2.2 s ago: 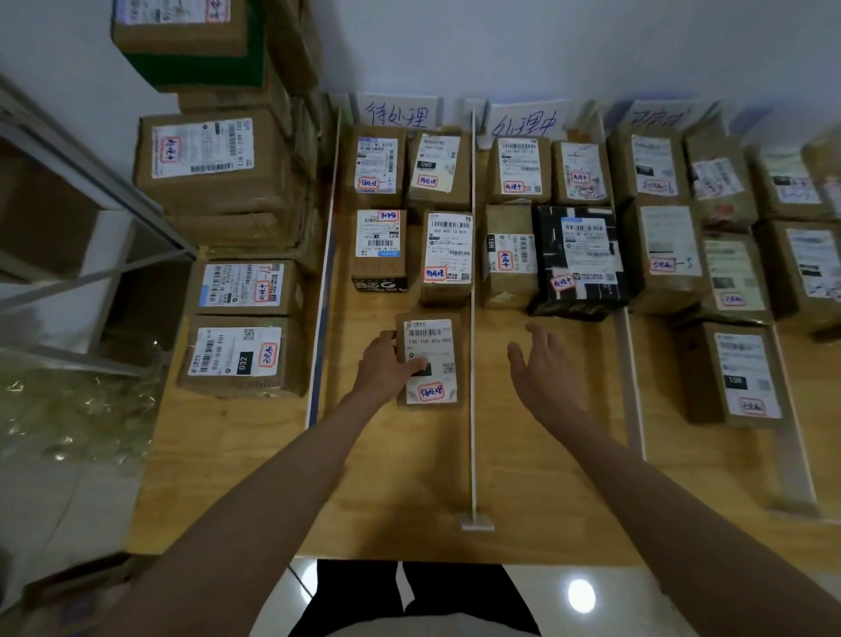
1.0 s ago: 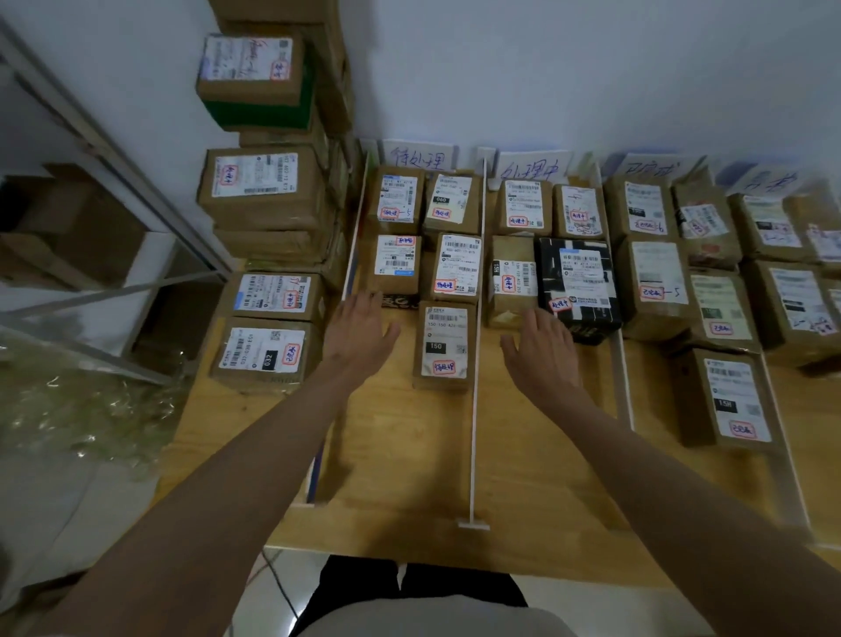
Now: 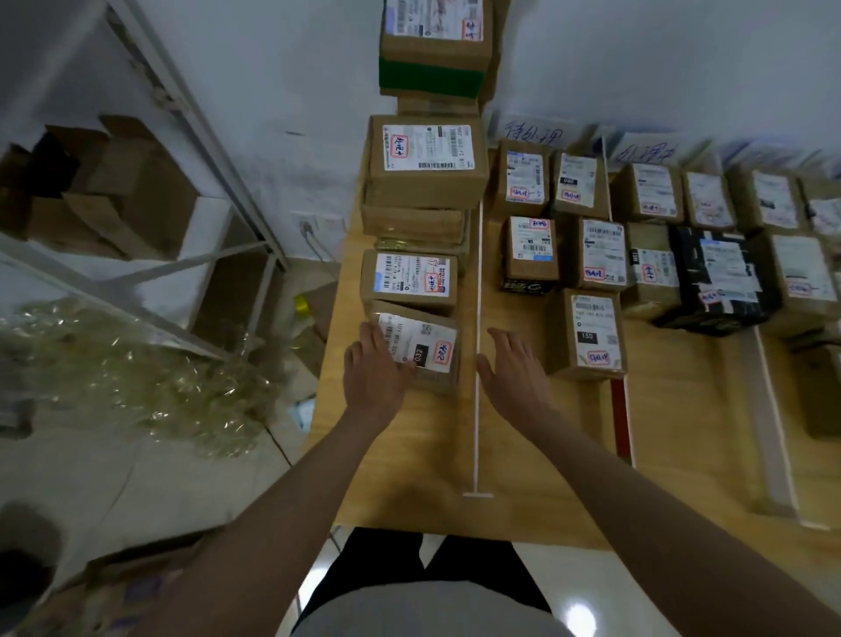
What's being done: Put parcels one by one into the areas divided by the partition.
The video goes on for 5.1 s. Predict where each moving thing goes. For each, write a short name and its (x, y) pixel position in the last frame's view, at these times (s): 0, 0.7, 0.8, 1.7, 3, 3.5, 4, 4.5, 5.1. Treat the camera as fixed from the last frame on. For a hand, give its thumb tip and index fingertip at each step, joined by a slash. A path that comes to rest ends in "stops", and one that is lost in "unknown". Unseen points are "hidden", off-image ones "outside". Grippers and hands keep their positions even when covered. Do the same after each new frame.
cardboard parcel labeled 032: (417, 345) (387, 349) (398, 338) (703, 333) outside (821, 364) (801, 371) (816, 372) (814, 366)
left hand: (413, 363)/(373, 325) (348, 335)/(339, 300) (345, 323)/(332, 292) (627, 331)/(598, 285) (818, 337)/(781, 302) (823, 338)/(785, 307) (821, 350)/(787, 315) outside/(795, 361) outside
right hand: (480, 352)/(491, 326) (404, 367)/(416, 371) (416, 359)/(426, 365) (758, 362)/(751, 371) outside outside outside outside outside

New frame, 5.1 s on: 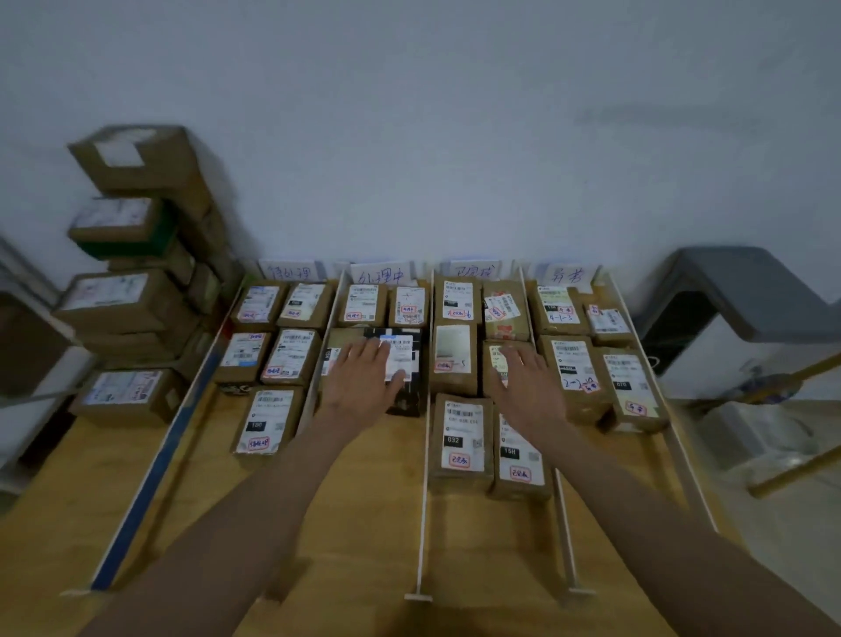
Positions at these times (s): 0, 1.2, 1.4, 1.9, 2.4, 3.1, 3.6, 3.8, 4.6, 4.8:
large cardboard parcel with white label and red-framed sticker: (121, 301) (121, 301) (121, 301) (121, 301) (133, 301) (56, 352) (25, 361) (14, 363) (106, 428) (161, 445)
left hand: (402, 366)/(386, 338) outside outside (7, 311)/(6, 296) (85, 293)/(84, 294) (4, 341)/(33, 347) outside/(2, 371) outside (82, 423)/(63, 457) (136, 436)/(115, 472)
right hand: (495, 366)/(503, 350) (74, 373)/(116, 346) (62, 359)/(104, 327) (111, 299)/(141, 292) (140, 287)/(172, 301) (66, 315)/(85, 315) (11, 307)/(43, 301) outside/(44, 288) (182, 455)/(225, 430) (240, 478)/(281, 449)

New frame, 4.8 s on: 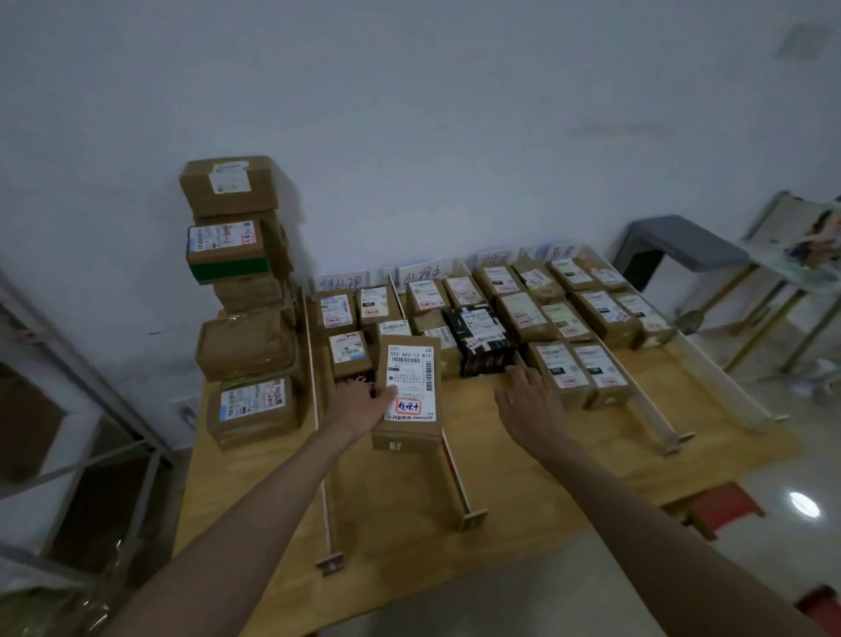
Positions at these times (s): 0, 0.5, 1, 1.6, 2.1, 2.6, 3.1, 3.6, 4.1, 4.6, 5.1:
large cardboard parcel with white label and red-framed sticker: (409, 389) (503, 410) (515, 401) (511, 395) (513, 386) stops
left hand: (393, 384)/(378, 419) (498, 407)/(489, 439) (513, 397)/(508, 424) (509, 387)/(503, 407) (501, 374)/(484, 386) (477, 375)/(450, 367) (388, 419)/(353, 403) (219, 420)/(187, 403) (160, 390)/(140, 374) (194, 343)/(179, 333) (216, 344)/(198, 337)
right hand: (499, 386)/(510, 364) (595, 399)/(593, 385) (595, 382)/(592, 368) (573, 357)/(572, 348) (575, 353)/(572, 340) (558, 356)/(552, 341) (487, 374)/(479, 354) (349, 376)/(347, 351) (291, 368)/(300, 345) (272, 335)/(283, 328) (265, 338)/(272, 338)

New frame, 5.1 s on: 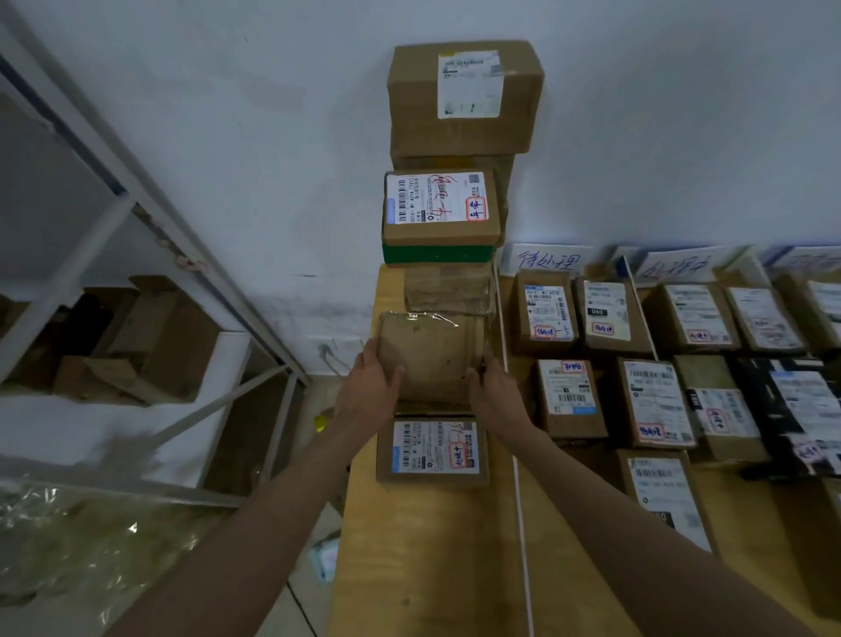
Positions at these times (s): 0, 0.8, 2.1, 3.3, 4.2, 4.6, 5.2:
flat cardboard parcel labeled 15H: (431, 357) (455, 415) (563, 520) outside outside outside outside
left hand: (400, 364)/(375, 342) (424, 467)/(394, 378) (427, 564)/(409, 491) outside outside outside outside
right hand: (467, 369)/(471, 363) (533, 388)/(532, 429) (630, 592)/(630, 582) unknown

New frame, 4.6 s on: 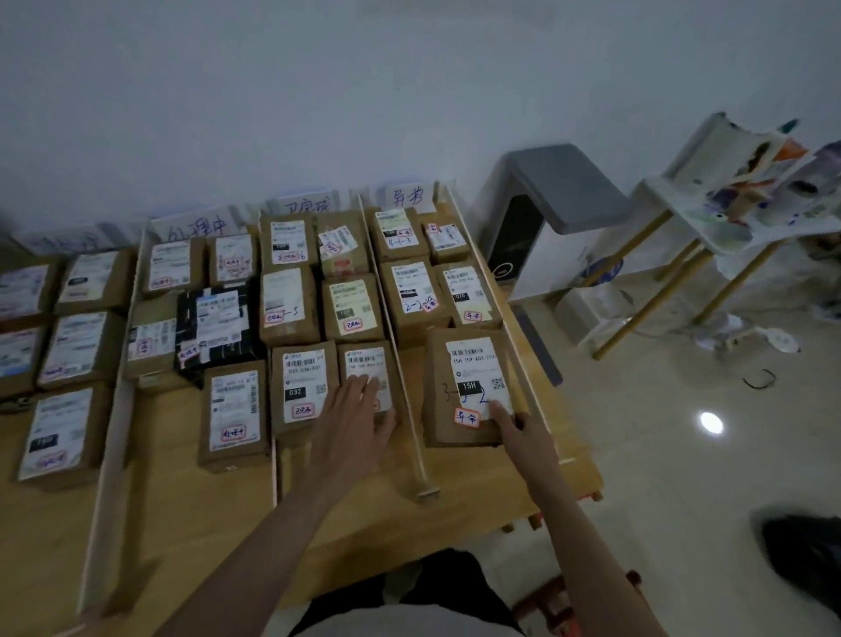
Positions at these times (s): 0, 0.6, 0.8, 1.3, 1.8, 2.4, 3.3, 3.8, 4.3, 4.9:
flat cardboard parcel labeled 15H: (468, 386) (444, 374) (438, 373) stops
left hand: (392, 406)/(376, 379) (398, 380)/(376, 362) (398, 377)/(372, 370) (291, 354)/(265, 346) outside outside outside outside outside outside
right hand: (493, 400)/(495, 430) (465, 379)/(472, 400) (457, 381)/(465, 400) (392, 308)/(396, 289) (7, 475)/(19, 416) outside outside outside outside outside

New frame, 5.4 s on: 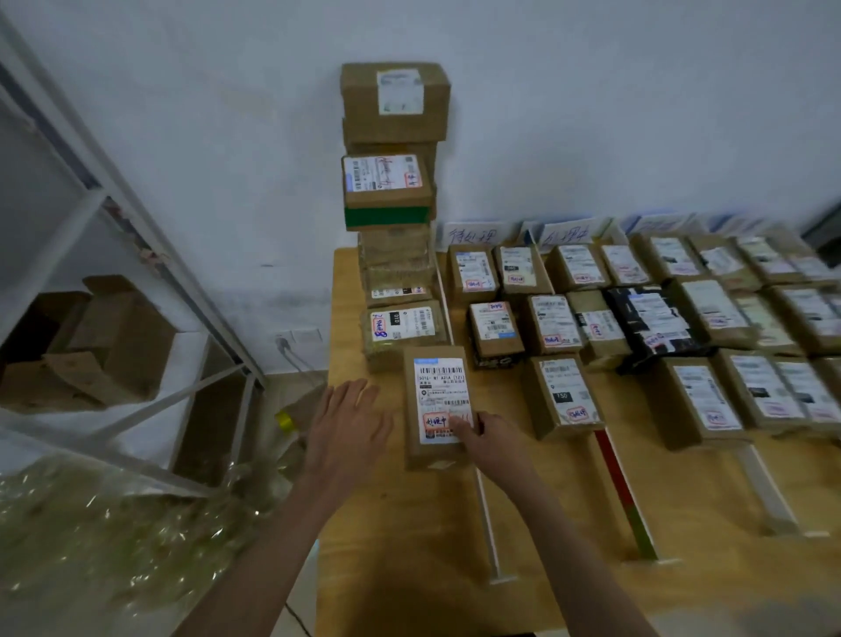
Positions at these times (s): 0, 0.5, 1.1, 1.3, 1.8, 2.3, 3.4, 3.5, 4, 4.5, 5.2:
small cardboard parcel with blue-edged label: (439, 403) (591, 423) (669, 411) (649, 409) (632, 404) (662, 411) hidden hidden hidden hidden hidden
wide cardboard parcel with yellow-cornered label: (396, 100) (396, 100) (396, 100) (396, 100) (396, 100) (396, 100) (396, 100) (396, 100) (396, 98) (415, 125) (442, 299)
left hand: (385, 409)/(373, 391) (526, 439)/(505, 420) (627, 415)/(597, 393) (618, 406)/(587, 390) (600, 411)/(572, 393) (566, 399)/(530, 389) (350, 212)/(334, 197) (354, 172)/(336, 160) (356, 81)/(346, 98) (350, 94)/(351, 95) (380, 228)/(376, 223)
right hand: (447, 412)/(453, 423) (613, 438)/(606, 443) (692, 422)/(685, 430) (668, 422)/(666, 432) (649, 418)/(653, 425) (642, 367)/(636, 356) (440, 195)/(449, 183) (437, 160)/(452, 150) (440, 78)/(438, 100) (470, 92)/(486, 98) (490, 297)/(495, 312)

